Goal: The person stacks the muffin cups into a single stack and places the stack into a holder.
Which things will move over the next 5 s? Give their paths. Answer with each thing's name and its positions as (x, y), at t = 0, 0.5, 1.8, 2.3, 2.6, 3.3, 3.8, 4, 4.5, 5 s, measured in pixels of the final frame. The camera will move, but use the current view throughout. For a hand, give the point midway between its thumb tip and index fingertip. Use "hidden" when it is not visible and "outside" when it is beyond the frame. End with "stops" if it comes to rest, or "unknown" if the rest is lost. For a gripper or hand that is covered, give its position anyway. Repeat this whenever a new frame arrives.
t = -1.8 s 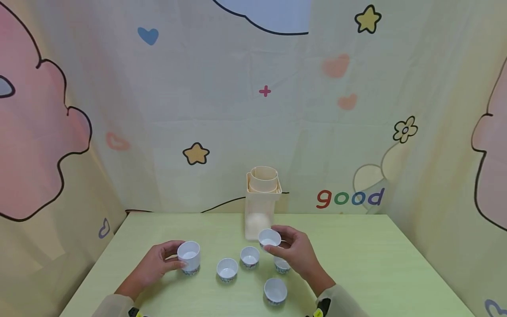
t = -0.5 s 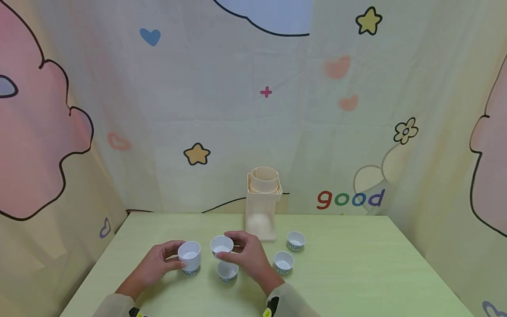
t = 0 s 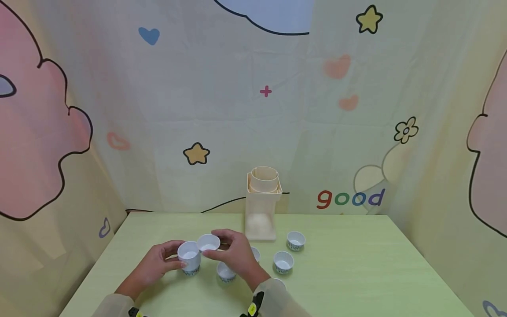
white patterned muffin cup: (208, 244) (198, 242) (188, 247) (189, 250) stops
right hand: (213, 236) (204, 234) (194, 239) (195, 242) (195, 243) (203, 240) (234, 240) (249, 246) (271, 264) (275, 275)

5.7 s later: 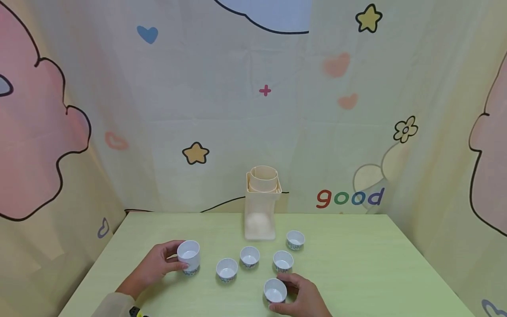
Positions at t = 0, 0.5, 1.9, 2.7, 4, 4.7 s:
white patterned muffin cup: (275, 291) (275, 291) (262, 280) (243, 267) (206, 245) (195, 240)
right hand: (273, 283) (273, 282) (262, 269) (244, 257) (211, 237) (200, 232)

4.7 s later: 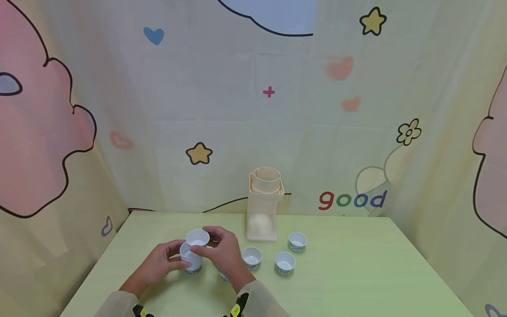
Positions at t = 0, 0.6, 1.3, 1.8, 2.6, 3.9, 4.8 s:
white patterned muffin cup: (197, 240) (192, 242) (192, 249) stops
right hand: (203, 232) (198, 233) (198, 240) (198, 242) (222, 237) (278, 246) (284, 253)

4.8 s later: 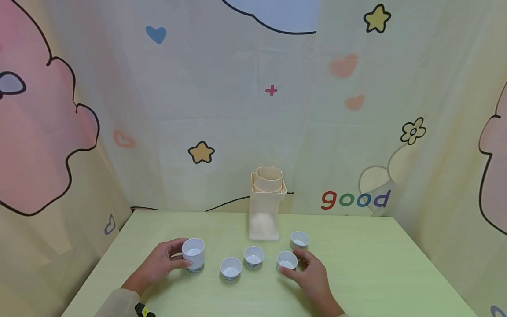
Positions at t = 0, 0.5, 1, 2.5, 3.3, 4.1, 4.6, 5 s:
white patterned muffin cup: (287, 262) (287, 262) (288, 262) (269, 252) (243, 246) (211, 242) (201, 240) (196, 239)
right hand: (286, 253) (284, 254) (285, 254) (267, 242) (244, 237) (216, 234) (206, 232) (201, 230)

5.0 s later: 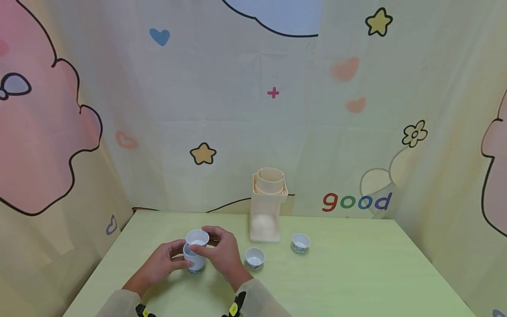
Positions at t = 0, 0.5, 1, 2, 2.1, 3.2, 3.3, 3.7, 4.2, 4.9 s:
right hand: (203, 231) (200, 233) (200, 239) (208, 237) (212, 235) (290, 222) (294, 223) (299, 227) (299, 232) (298, 234)

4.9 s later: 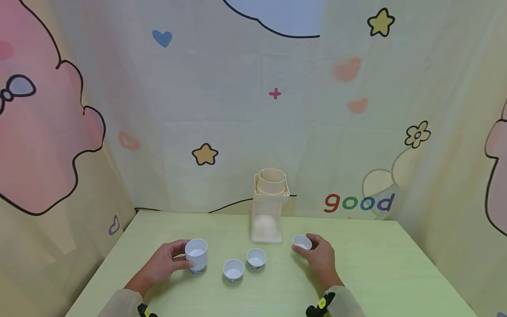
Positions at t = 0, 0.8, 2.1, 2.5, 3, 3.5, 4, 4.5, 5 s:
white patterned muffin cup: (302, 244) (284, 243) (244, 237) (227, 238) (212, 238) (200, 239) (197, 241) (197, 245) (197, 248)
right hand: (299, 235) (281, 234) (246, 230) (231, 231) (216, 231) (207, 231) (204, 232) (203, 236) (203, 240)

